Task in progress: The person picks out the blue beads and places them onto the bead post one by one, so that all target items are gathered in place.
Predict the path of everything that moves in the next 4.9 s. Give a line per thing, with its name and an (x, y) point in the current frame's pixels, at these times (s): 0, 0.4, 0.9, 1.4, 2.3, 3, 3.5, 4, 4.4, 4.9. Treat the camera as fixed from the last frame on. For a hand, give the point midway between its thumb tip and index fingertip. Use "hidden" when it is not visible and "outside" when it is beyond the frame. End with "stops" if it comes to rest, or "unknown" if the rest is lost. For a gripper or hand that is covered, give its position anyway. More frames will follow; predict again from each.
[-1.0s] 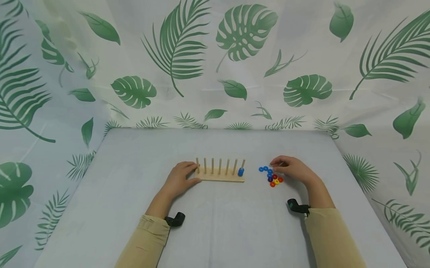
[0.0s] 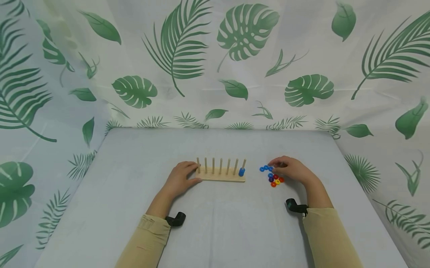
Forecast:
blue bead: (271, 169) (272, 168) (272, 168) (273, 165) (262, 162) (249, 158) (246, 159) (244, 162) (244, 165) (243, 168)
right hand: (278, 168) (278, 169) (278, 169) (279, 166) (267, 162) (254, 159) (251, 160) (250, 163) (249, 166) (249, 168)

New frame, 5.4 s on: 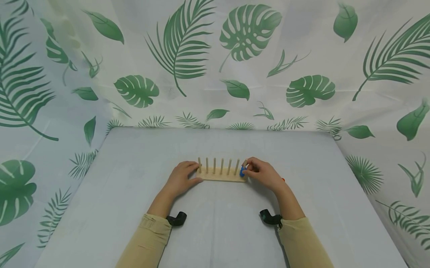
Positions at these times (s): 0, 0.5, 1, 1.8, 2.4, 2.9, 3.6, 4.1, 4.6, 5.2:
blue bead: (267, 169) (267, 169) (267, 169) (267, 169) (267, 169) (267, 168) (267, 165) (268, 162) (268, 155) (260, 154)
right hand: (250, 169) (250, 169) (255, 167) (276, 163) (274, 165) (273, 167) (273, 166) (275, 162) (273, 156) (265, 154)

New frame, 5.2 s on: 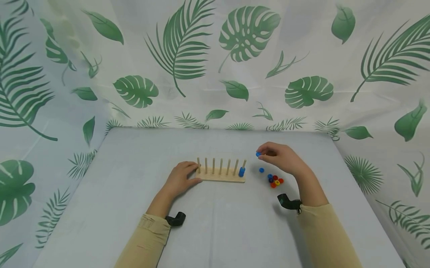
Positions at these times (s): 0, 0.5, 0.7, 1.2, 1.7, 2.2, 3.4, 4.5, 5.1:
blue bead: (259, 154) (250, 158) (248, 159) (246, 159) (244, 163) (243, 166) stops
right hand: (264, 155) (256, 159) (254, 159) (252, 161) (251, 164) (250, 167) (256, 167) (277, 171) (277, 172)

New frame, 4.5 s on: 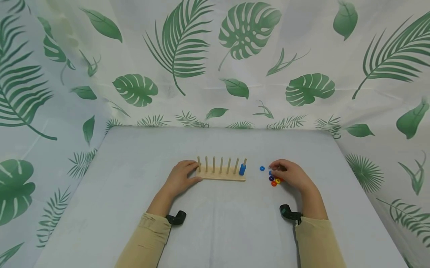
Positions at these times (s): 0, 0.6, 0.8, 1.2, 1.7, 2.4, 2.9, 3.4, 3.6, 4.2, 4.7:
blue bead: (271, 173) (271, 171) (271, 171) (271, 169) (272, 167) (273, 163) (270, 160) (265, 157) (261, 156) (250, 156) (246, 159)
right hand: (277, 170) (277, 170) (277, 170) (277, 170) (278, 167) (279, 163) (276, 161) (270, 158) (267, 157) (256, 156) (252, 159)

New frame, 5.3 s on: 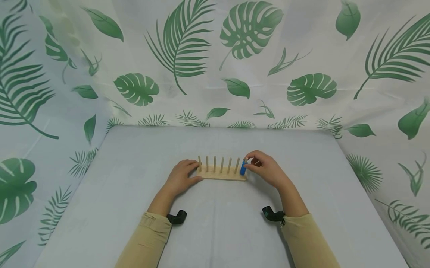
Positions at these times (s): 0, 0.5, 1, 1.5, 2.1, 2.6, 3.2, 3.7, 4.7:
right hand: (251, 163) (251, 164) (255, 162) (267, 160) (270, 166) (269, 167) (269, 167) (269, 162) unknown

